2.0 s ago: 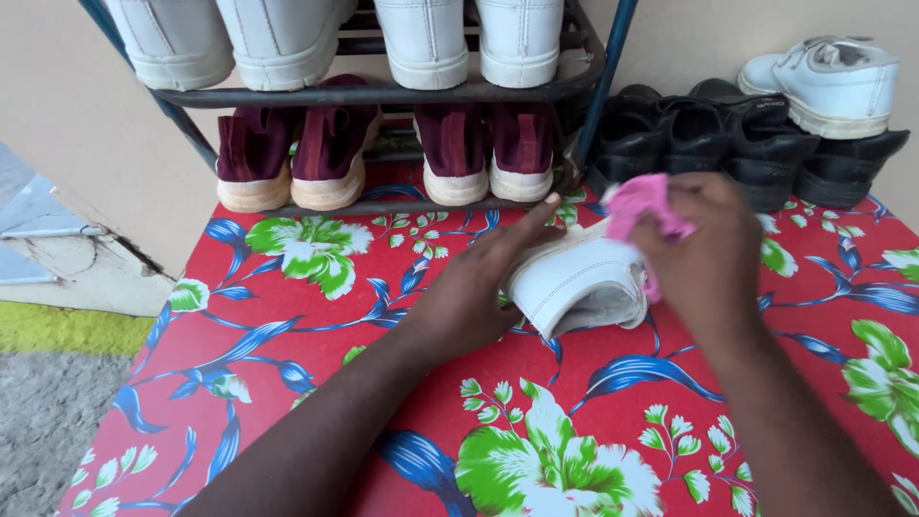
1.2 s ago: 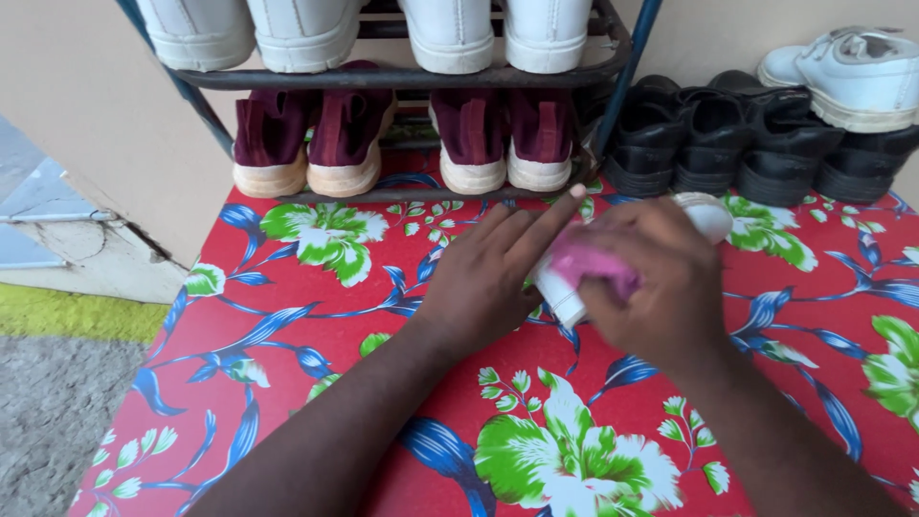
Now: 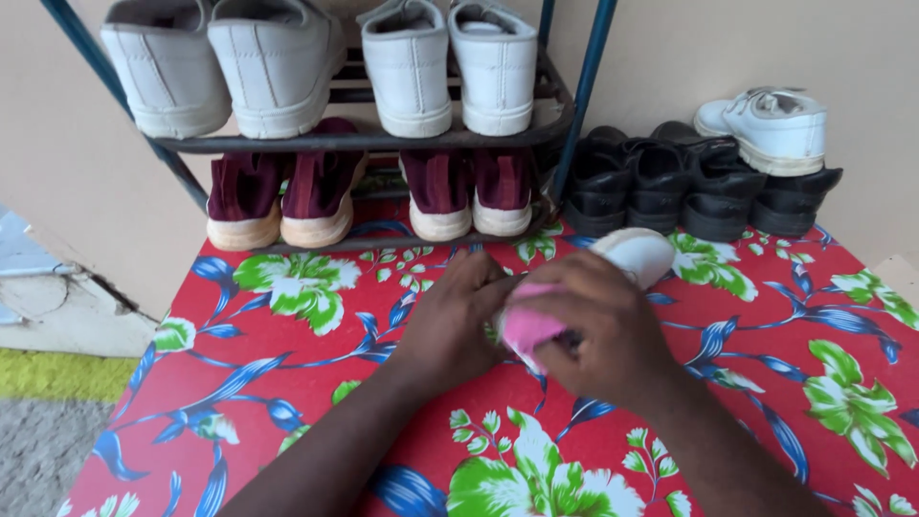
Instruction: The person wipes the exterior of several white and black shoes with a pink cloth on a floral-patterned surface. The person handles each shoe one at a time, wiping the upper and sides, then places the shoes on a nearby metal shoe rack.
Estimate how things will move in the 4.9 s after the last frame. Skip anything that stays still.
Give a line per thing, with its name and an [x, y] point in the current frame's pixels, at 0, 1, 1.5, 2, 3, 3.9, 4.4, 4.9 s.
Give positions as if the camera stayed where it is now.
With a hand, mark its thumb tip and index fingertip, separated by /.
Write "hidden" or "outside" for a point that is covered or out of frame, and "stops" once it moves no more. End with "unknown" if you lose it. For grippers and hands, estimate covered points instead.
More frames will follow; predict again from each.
white sneaker: [603, 280] [589, 299] [576, 319] [571, 320] [590, 217] outside outside outside
pink cloth: [531, 320] [561, 310] [625, 253] [614, 259] [619, 312] [610, 307] [608, 304] [608, 293]
left hand: [521, 339]/[526, 284] [511, 341]/[533, 282] [511, 347]/[542, 287] [509, 347]/[540, 284] [540, 323]/[515, 226] [394, 16]/outside outside outside
right hand: [539, 335]/[521, 307] [574, 322]/[552, 292] [636, 260]/[633, 242] [629, 262]/[622, 238] [623, 275]/[612, 281] [618, 275]/[611, 286] [616, 275]/[608, 284] [629, 266]/[625, 269]

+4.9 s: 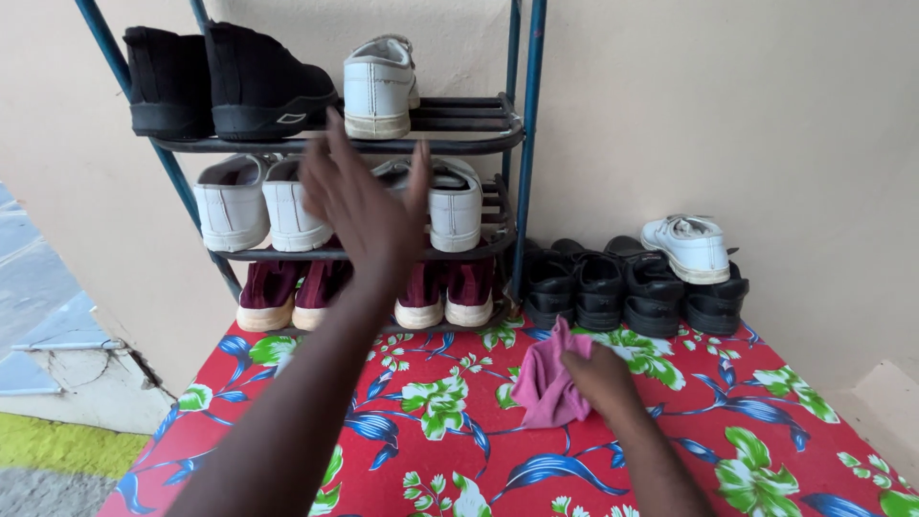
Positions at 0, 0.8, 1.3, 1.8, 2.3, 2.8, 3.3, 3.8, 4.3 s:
white sneaker: [688, 246] [666, 241] [714, 218] [558, 401] [541, 395] [508, 378] [507, 354] [508, 356] [528, 337]
pink cloth: [551, 379] [692, 315] [678, 328] [515, 475] [654, 390] [582, 342] [583, 333] [510, 351] [461, 356]
left hand: [423, 154]/[328, 118] [479, 402]/[483, 356] [480, 420]/[493, 375] [478, 388]/[496, 368] [510, 450]/[504, 362] [481, 416]/[473, 351] [481, 365]/[473, 351] [464, 348]/[467, 354] [463, 350]/[474, 354]
right hand: [567, 356]/[567, 358] [680, 288]/[688, 245] [700, 305]/[739, 272] [553, 449]/[550, 417] [633, 392]/[670, 359] [581, 350]/[596, 328] [579, 347]/[596, 324] [524, 386]/[512, 351] [460, 374]/[463, 346]

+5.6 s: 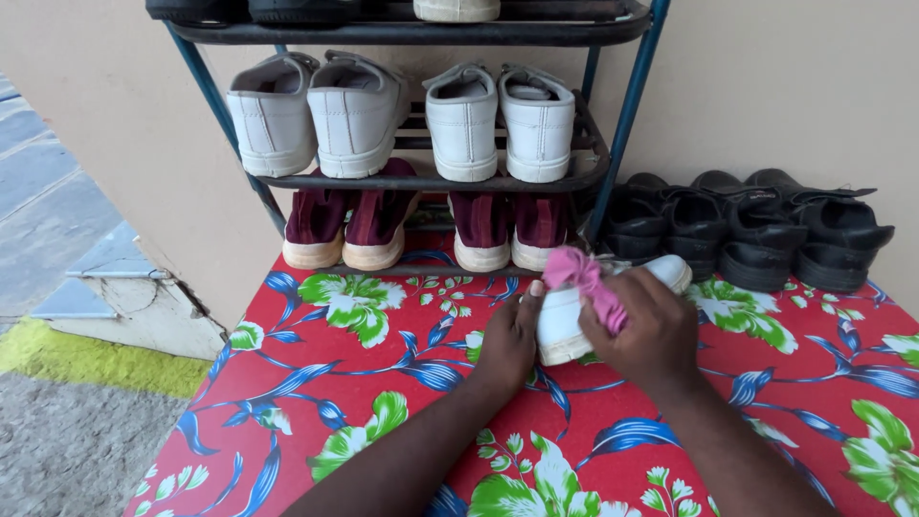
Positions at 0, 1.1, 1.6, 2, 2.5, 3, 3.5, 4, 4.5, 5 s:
white sneaker: [603, 302] [610, 296] [584, 323] [583, 324] [611, 324] [629, 333] [620, 316] [610, 315] [609, 312] [618, 312]
pink cloth: [586, 284] [538, 302] [672, 276] [634, 290] [694, 274] [708, 275] [695, 282] [605, 307] [595, 312] [685, 281]
left hand: [536, 287]/[547, 315] [523, 299]/[524, 317] [558, 319]/[536, 307] [564, 390]/[541, 309] [562, 370]/[591, 304] [560, 364]/[584, 296] [553, 336]/[581, 290] [542, 332]/[575, 278] [541, 326]/[570, 266] [547, 327]/[582, 274]
right hand: [593, 299]/[610, 284] [544, 326]/[560, 301] [672, 280]/[701, 270] [629, 287]/[641, 274] [689, 250]/[696, 256] [709, 251]/[740, 264] [704, 255]/[721, 260] [582, 328]/[593, 306] [591, 330]/[575, 299] [692, 271]/[699, 252]

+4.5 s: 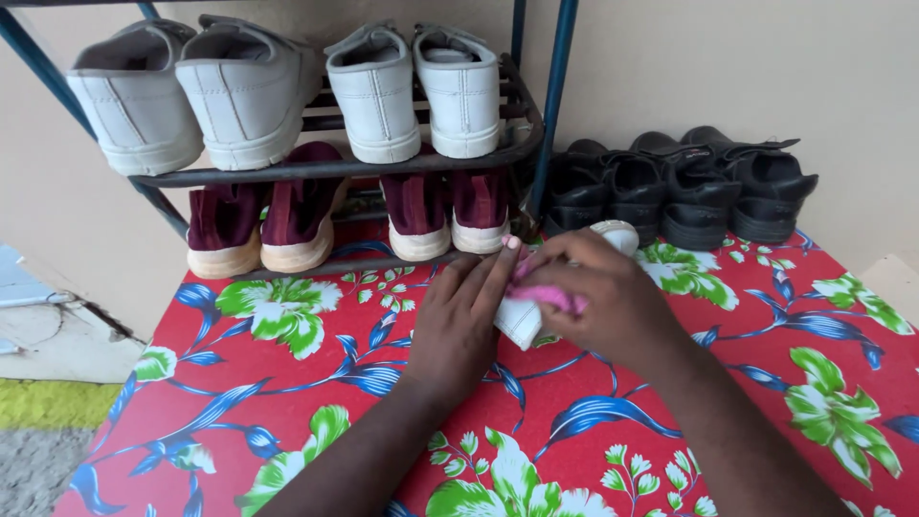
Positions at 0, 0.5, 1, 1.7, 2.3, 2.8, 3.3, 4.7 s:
white sneaker: [557, 287] [566, 287] [555, 291] [562, 291] [545, 290] [558, 268] [526, 260] [560, 289]
pink cloth: [543, 289] [632, 244] [551, 284] [624, 238] [559, 261] [488, 326] [516, 285] [657, 256]
left hand: [490, 309]/[512, 243] [495, 310]/[525, 251] [498, 314]/[526, 247] [493, 314]/[522, 248] [492, 308]/[514, 245] [514, 325]/[485, 233] [510, 299]/[467, 262] [517, 356]/[499, 262]
right hand: [541, 309]/[521, 278] [637, 233]/[643, 213] [544, 304]/[549, 282] [626, 231]/[641, 215] [559, 282]/[558, 254] [493, 350]/[487, 325] [533, 289]/[530, 254] [651, 233]/[664, 220]

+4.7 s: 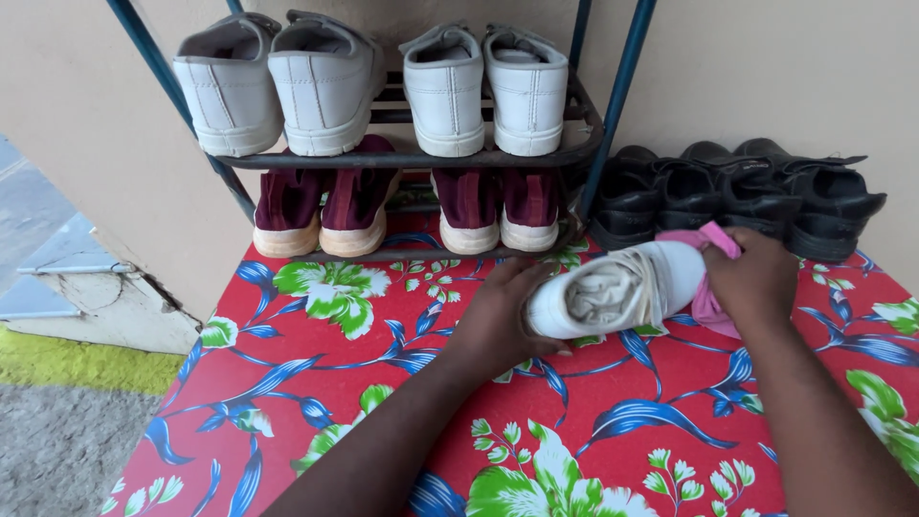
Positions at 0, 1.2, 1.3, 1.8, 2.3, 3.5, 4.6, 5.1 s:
white sneaker: [615, 292] [617, 299] [618, 301] [612, 283] [604, 306] [567, 294] [594, 291] [593, 307]
pink cloth: [709, 270] [685, 251] [677, 256] [581, 336] [674, 249] [569, 320] [582, 330] [645, 261]
left hand: [565, 355]/[554, 260] [548, 322]/[589, 256] [550, 321]/[592, 257] [551, 332]/[582, 252] [551, 323]/[590, 262] [532, 310]/[552, 243] [542, 321]/[574, 254] [537, 328]/[576, 255]
right hand: [705, 246]/[719, 234] [686, 242]/[688, 217] [669, 252]/[668, 229] [579, 355]/[567, 321] [677, 256]/[684, 227] [568, 332]/[542, 313] [577, 342]/[553, 317] [644, 269]/[629, 252]

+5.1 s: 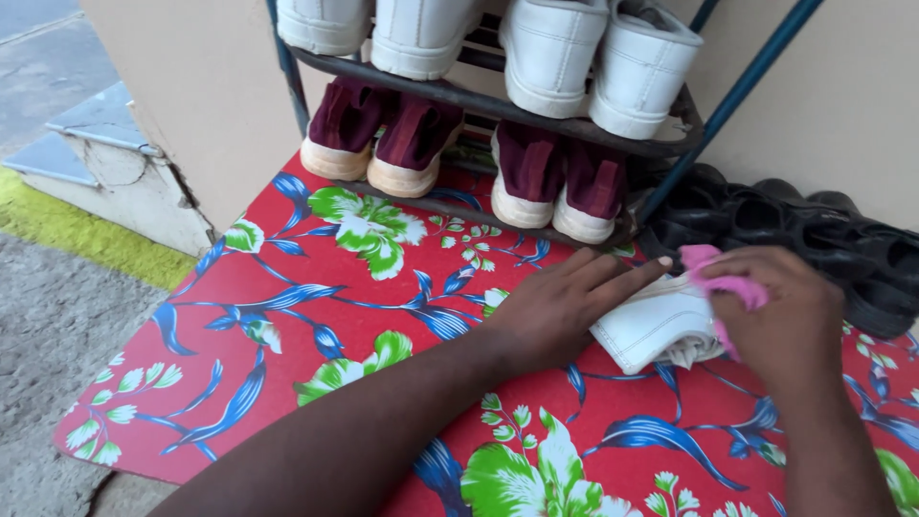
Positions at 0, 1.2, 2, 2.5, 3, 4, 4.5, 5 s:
white sneaker: [663, 319] [660, 315] [673, 320] [718, 293] [665, 317] [695, 318] [718, 294] [696, 319]
pink cloth: [725, 287] [674, 323] [707, 300] [631, 350] [693, 294] [764, 299] [630, 362] [775, 288]
left hand: [590, 323]/[665, 260] [605, 330]/[672, 259] [603, 329]/[671, 261] [613, 344]/[665, 247] [604, 330]/[668, 247] [615, 339]/[686, 282] [635, 354]/[684, 257] [617, 339]/[687, 261]
right hand: [720, 295]/[712, 273] [653, 335]/[661, 299] [690, 321]/[690, 284] [632, 366]/[619, 325] [679, 304]/[680, 271] [751, 282]/[762, 259] [632, 372]/[612, 348] [762, 280]/[768, 259]

